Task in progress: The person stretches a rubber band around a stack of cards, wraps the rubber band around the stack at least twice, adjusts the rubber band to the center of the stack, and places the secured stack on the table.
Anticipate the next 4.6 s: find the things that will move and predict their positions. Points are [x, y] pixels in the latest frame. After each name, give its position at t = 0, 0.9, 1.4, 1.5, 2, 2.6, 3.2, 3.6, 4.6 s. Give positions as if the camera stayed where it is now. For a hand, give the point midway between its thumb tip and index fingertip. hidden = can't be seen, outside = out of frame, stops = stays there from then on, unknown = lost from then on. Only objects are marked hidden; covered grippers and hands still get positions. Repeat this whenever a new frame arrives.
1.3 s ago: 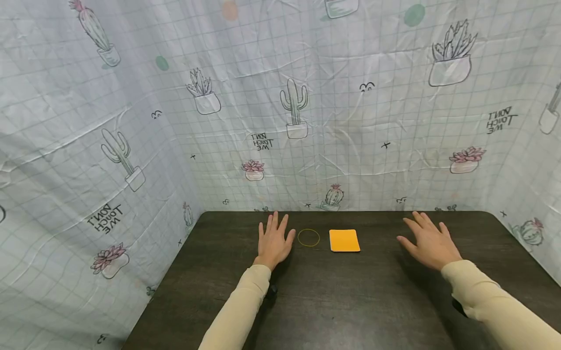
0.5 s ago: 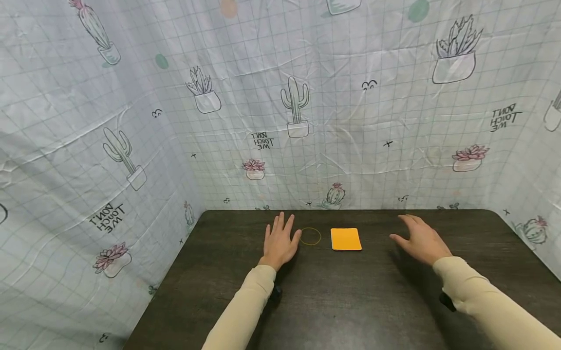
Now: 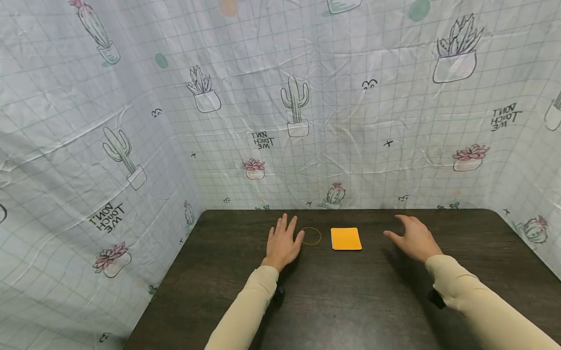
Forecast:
left hand: [309, 222] [311, 226] [311, 229] [312, 231] [312, 235] [314, 239] [313, 239] [312, 240] [317, 240]
right hand: [398, 224] [387, 226] [379, 229] [376, 229] [368, 231] [364, 232] stops

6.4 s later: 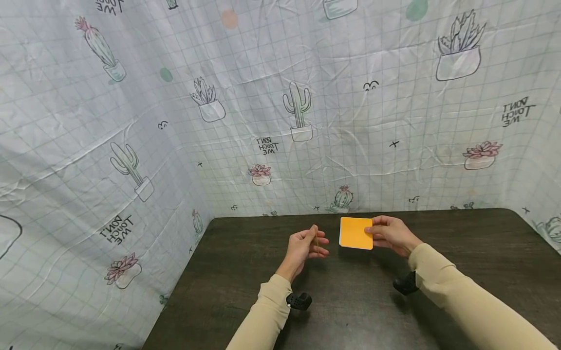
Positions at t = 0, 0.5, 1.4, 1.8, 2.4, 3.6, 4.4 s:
orange stack of cards: [356, 232] [356, 231] [352, 228] [350, 229] [347, 232] [338, 239] [335, 244]
thin yellow rubber band: [316, 237] [322, 239] [325, 240] [325, 237] [333, 238] [336, 239] [335, 243]
left hand: [330, 230] [336, 231] [338, 232] [339, 232] [344, 231] stops
right hand: [374, 227] [375, 225] [371, 222] [369, 223] [365, 225] [355, 230] [352, 233]

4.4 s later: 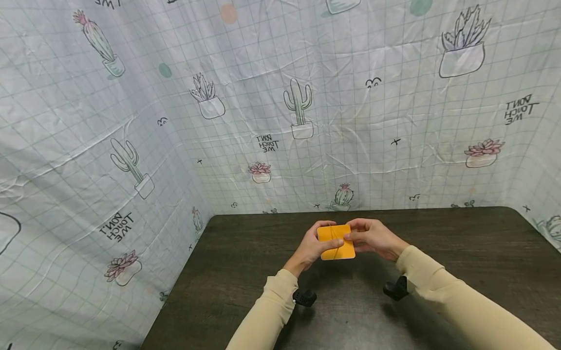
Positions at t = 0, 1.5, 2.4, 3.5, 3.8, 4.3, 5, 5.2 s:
orange stack of cards: [336, 242] [334, 236] [336, 228] [338, 220] [340, 220] [344, 214] [348, 209] [349, 210]
thin yellow rubber band: [336, 241] [333, 236] [338, 234] [347, 240] [349, 241] [346, 235] [351, 236] [351, 236]
left hand: [347, 231] [350, 238] [361, 261] [382, 262] [378, 249] [355, 234] [341, 228] [340, 229]
right hand: [353, 232] [352, 228] [356, 221] [358, 215] [360, 215] [364, 211] [368, 209] [368, 208]

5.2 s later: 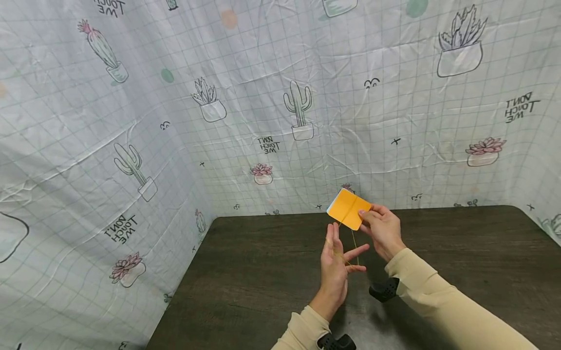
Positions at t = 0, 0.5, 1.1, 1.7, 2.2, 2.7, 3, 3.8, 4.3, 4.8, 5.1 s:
orange stack of cards: [350, 210] [351, 207] [349, 209] [345, 216] [341, 221] [341, 225] [342, 226] [340, 228] [341, 232] [339, 236] [338, 239]
thin yellow rubber band: [352, 236] [354, 236] [346, 240] [345, 241] [345, 244] [346, 246] [347, 247] [344, 247] stops
right hand: [370, 209] [371, 206] [370, 206] [364, 209] [361, 212] [359, 216] [360, 216] [358, 218] [357, 220] [355, 223] [354, 226]

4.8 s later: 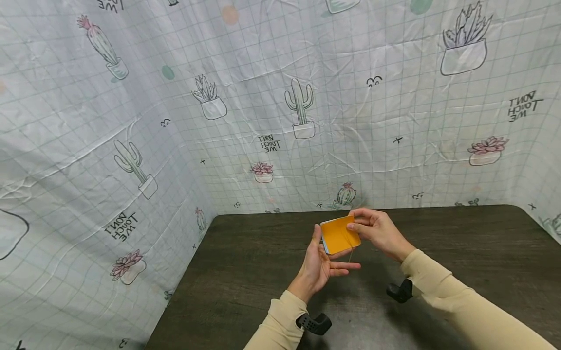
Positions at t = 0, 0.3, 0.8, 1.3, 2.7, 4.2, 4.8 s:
orange stack of cards: [340, 235] [339, 238] [338, 243] [337, 243] [333, 244] [332, 231] [335, 224]
thin yellow rubber band: [344, 248] [343, 249] [340, 247] [339, 245] [337, 245] [337, 231] [338, 225]
left hand: [340, 231] [339, 230] [344, 234] [339, 229] [341, 232] [340, 236] [328, 233]
right hand: [356, 222] [355, 225] [351, 229] [350, 230] [346, 231] [349, 221] [352, 214]

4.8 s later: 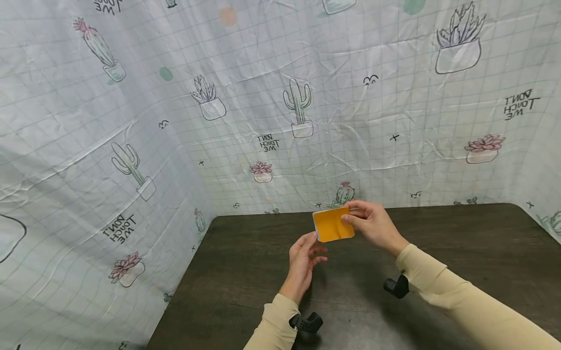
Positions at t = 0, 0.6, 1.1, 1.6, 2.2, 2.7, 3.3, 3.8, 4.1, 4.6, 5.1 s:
orange stack of cards: [334, 224] [330, 233] [329, 236] [332, 240] [335, 223] [332, 228] [333, 229] [332, 230] [332, 231] [333, 240] [330, 242]
thin yellow rubber band: [337, 225] [333, 234] [333, 237] [335, 241] [339, 223] [336, 227] [336, 229] [335, 230] [335, 231] [336, 242] [333, 242]
left hand: [327, 232] [333, 219] [339, 218] [343, 220] [348, 237] [351, 238] [351, 242] [352, 242] [351, 244] [343, 227] [337, 223]
right hand: [351, 213] [346, 221] [344, 224] [345, 227] [353, 213] [350, 217] [351, 219] [350, 219] [349, 222] [347, 227] [344, 229]

